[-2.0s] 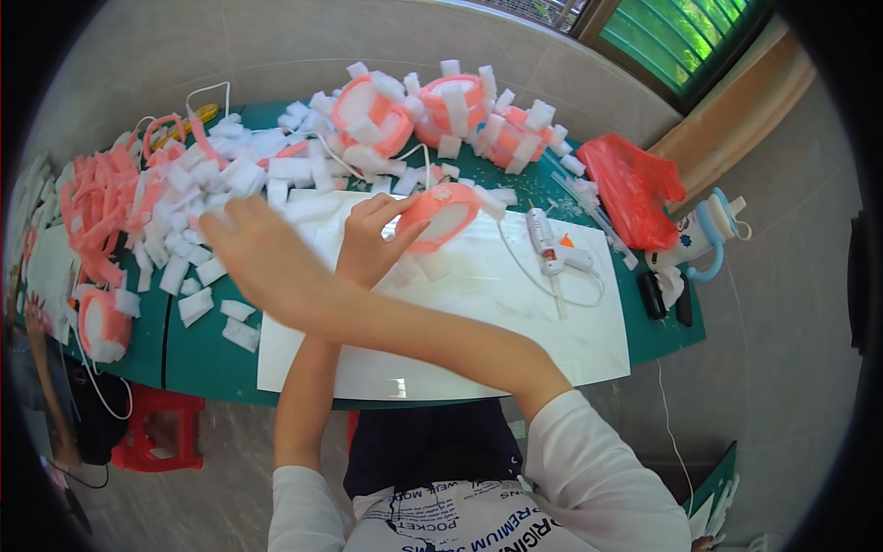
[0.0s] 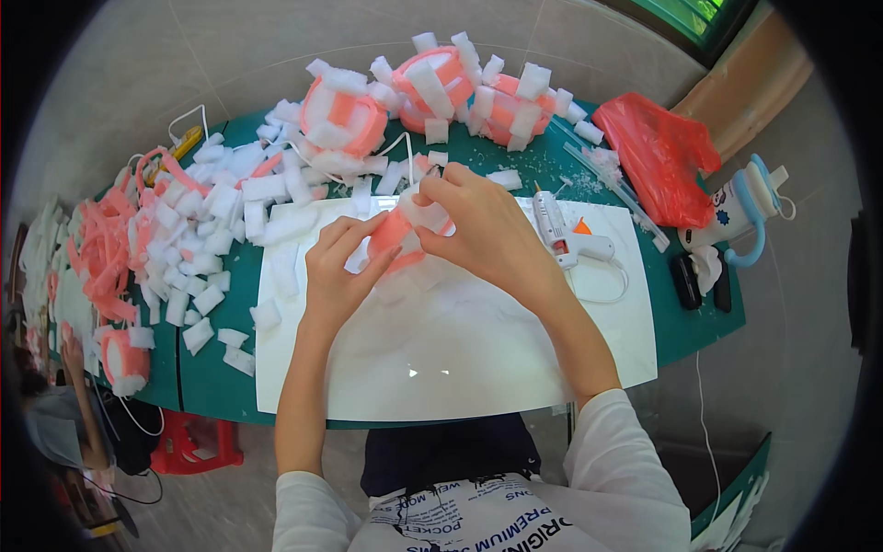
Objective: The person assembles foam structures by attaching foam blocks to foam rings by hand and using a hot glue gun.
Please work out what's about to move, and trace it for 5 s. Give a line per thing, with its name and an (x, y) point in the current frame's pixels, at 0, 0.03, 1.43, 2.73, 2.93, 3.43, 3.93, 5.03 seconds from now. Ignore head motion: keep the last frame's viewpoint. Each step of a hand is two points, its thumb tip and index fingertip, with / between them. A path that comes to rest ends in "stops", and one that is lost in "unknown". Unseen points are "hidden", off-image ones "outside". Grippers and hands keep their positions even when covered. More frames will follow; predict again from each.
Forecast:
pink foam ring with white center: (403, 237) (403, 236) (404, 240) (418, 238) stops
white foam block: (421, 211) (421, 210) (425, 214) (440, 215) (443, 211) (443, 212) (444, 209) (445, 217)
left hand: (390, 251)/(381, 217) (390, 252)/(382, 217) (396, 259)/(391, 223) (418, 259)/(411, 223) stops
right hand: (426, 229)/(430, 204) (428, 231)/(432, 204) (436, 242)/(438, 216) (458, 237)/(454, 214) (460, 231)/(454, 211) (462, 230)/(453, 205) (463, 227)/(452, 201) (462, 242)/(453, 217)

